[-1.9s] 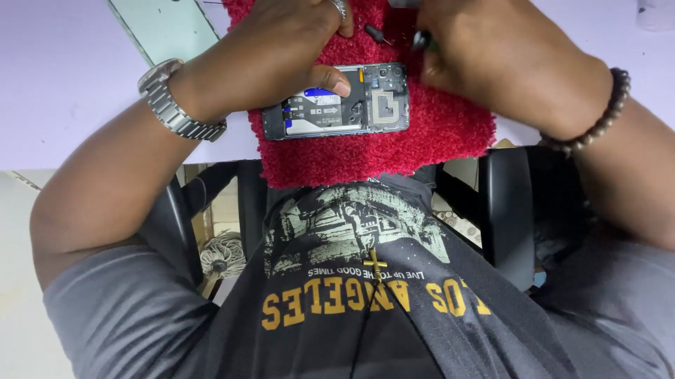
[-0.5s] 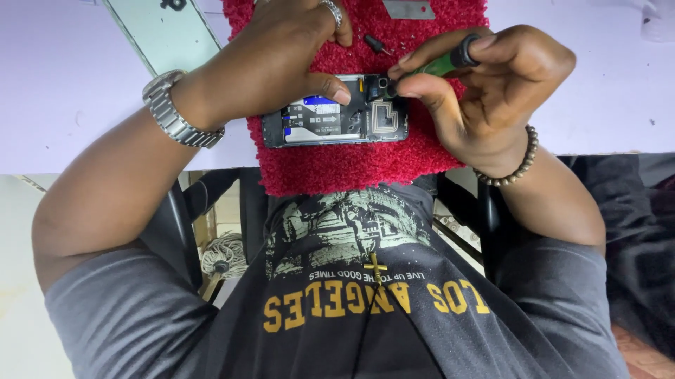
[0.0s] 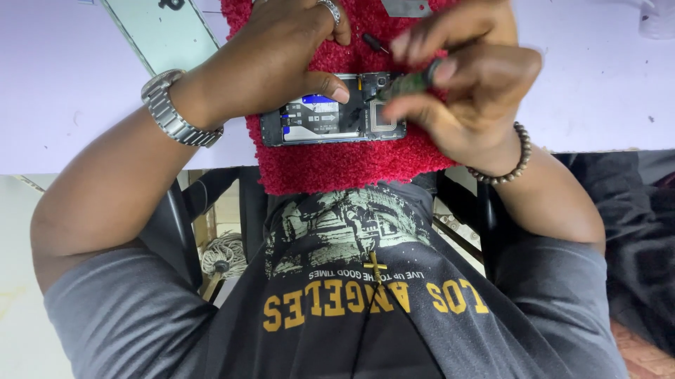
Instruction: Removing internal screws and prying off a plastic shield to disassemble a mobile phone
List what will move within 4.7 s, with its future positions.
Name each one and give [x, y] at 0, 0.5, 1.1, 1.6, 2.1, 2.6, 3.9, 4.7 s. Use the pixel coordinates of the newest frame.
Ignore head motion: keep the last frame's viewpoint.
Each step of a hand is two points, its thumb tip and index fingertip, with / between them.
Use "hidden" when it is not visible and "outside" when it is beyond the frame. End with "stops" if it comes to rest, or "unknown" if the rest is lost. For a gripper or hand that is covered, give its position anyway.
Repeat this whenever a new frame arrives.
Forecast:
green and black precision screwdriver: [409, 83] [393, 75] [393, 66] [398, 68] [393, 68] [402, 67] [355, 95] [359, 83]
left hand: [346, 100]/[338, 46] [348, 99]/[340, 46] [345, 133]/[336, 53] [346, 145]/[324, 62] [350, 124]/[332, 56] [348, 63]/[342, 50] [342, 120]/[342, 52] [341, 119]/[341, 52]
right hand: [386, 113]/[459, 69] [399, 84]/[416, 63] [403, 62]/[427, 44] [386, 101]/[438, 46] [428, 56]/[430, 38] [383, 84]/[444, 47] [375, 101]/[381, 97] [373, 102]/[383, 90]

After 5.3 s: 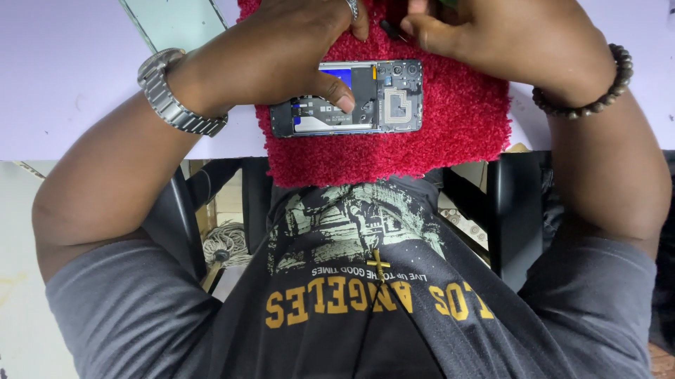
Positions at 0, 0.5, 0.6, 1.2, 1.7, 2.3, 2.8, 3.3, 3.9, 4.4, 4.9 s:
green and black precision screwdriver: [447, 4] [613, 5] [529, 28] [508, 34] [503, 38] [490, 39] [477, 64] [486, 58] [487, 53] [486, 62] [472, 73]
right hand: [414, 28]/[422, 22] [575, 1]/[576, 11] [567, 21]/[625, 0] [510, 34]/[586, 20] [475, 53]/[580, 19] [487, 57]/[557, 22] [459, 92]/[550, 48] [492, 57]/[559, 30] [496, 61]/[552, 35] [473, 91]/[560, 42] [482, 82]/[521, 67]

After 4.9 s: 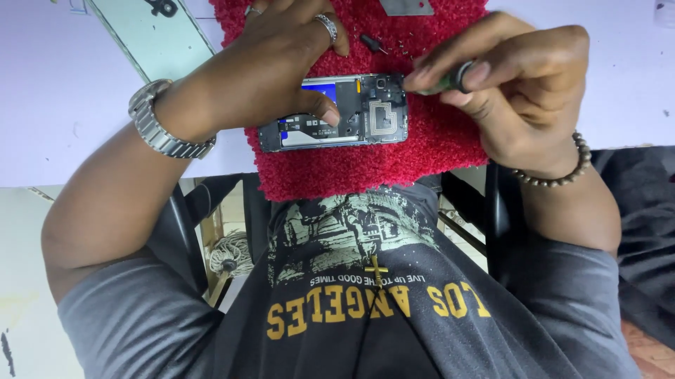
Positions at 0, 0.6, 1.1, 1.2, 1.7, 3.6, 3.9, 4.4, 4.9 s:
green and black precision screwdriver: [443, 82] [450, 67] [462, 42] [471, 38] [429, 90] hidden [509, 38] [474, 39] [474, 39]
left hand: [342, 124]/[340, 53] [340, 122]/[341, 54] [339, 121]/[342, 56] [338, 122]/[342, 56] [338, 124]/[341, 56] [336, 127]/[352, 61] [336, 124]/[372, 90] stops
right hand: [453, 91]/[489, 75] [472, 66]/[505, 50] [501, 36]/[535, 11] [510, 31]/outside [408, 100]/[410, 93] unknown

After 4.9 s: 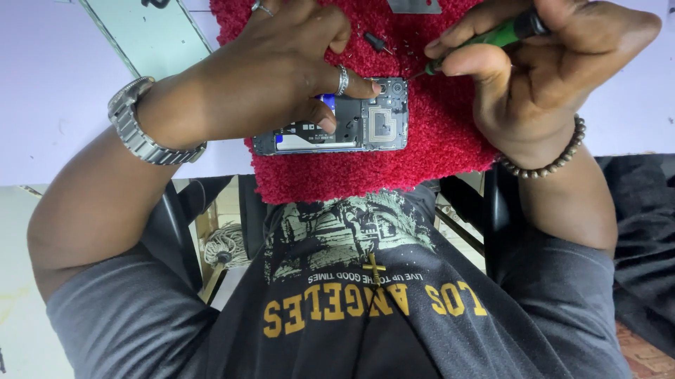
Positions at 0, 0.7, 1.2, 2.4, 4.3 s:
green and black precision screwdriver: [485, 43] [477, 58] [446, 56] [446, 62] [465, 32]
left hand: [338, 125]/[370, 88] [343, 125]/[368, 86] [343, 127]/[369, 87] [346, 130]/[369, 84] [385, 213]/[385, 132]
right hand: [455, 60]/outside [472, 71]/[536, 6] [454, 75]/[489, 26] [447, 68]/[483, 28] [456, 52]/outside

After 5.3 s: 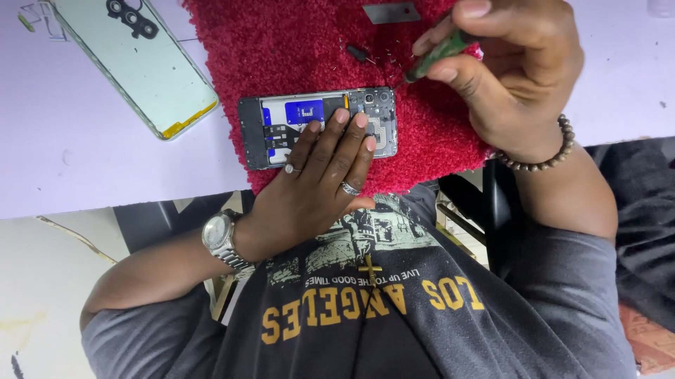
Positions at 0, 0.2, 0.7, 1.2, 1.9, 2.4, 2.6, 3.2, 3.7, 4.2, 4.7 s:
green and black precision screwdriver: [441, 53] [444, 47] [430, 73] [406, 89] [468, 39] [443, 80] [443, 77] [445, 75] [415, 97] [418, 89] [437, 61]
left hand: [380, 207]/[375, 142] [380, 205]/[376, 140] [379, 204]/[374, 142] [358, 174]/[373, 143] [357, 168]/[373, 144] [358, 165]/[374, 142] [357, 165]/[374, 141] [359, 166]/[375, 141] [358, 177]/[373, 142] [364, 184]/[372, 143] [357, 173]/[373, 140]
right hand: [433, 67]/[474, 18] [441, 59]/[481, 15] [408, 87]/[403, 64] [394, 93]/[402, 88] [442, 38]/[436, 37] [421, 87]/[495, 69] [422, 81]/[490, 62] [424, 80]/[502, 70] [411, 118]/[444, 95] [413, 106]/[450, 80] [426, 74]/[494, 38]

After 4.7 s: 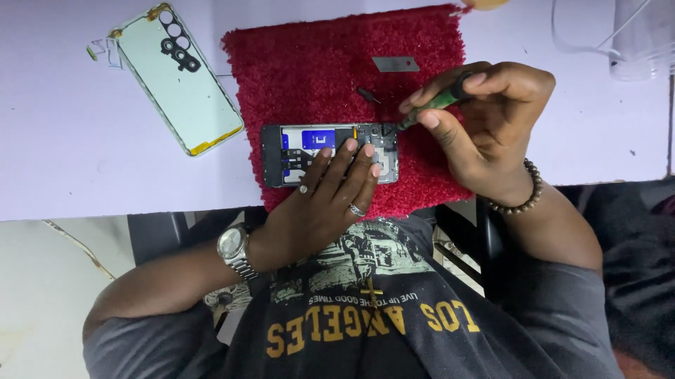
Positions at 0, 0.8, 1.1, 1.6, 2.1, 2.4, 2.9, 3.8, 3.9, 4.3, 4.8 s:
green and black precision screwdriver: [433, 104] [425, 113] [432, 98] [428, 126] [417, 133] [418, 129] [418, 146] [416, 139] [417, 134] [415, 128] [423, 126]
left hand: [361, 198]/[377, 169] [358, 202]/[377, 170] [358, 203]/[376, 171] [361, 202]/[377, 170] [361, 201]/[377, 173] [364, 202]/[376, 172] [364, 204]/[380, 171] [368, 204]/[380, 170] [369, 204]/[380, 170] [364, 200]/[383, 169] [373, 230]/[378, 166]
right hand: [425, 114]/[476, 89] [409, 123]/[450, 98] [428, 109]/[467, 84] [389, 149]/[462, 112] [406, 156]/[440, 146] [410, 155]/[460, 124] [418, 156]/[438, 152] [401, 167]/[442, 143] [422, 147]/[438, 142] [424, 145]/[445, 122] [427, 134]/[455, 124]

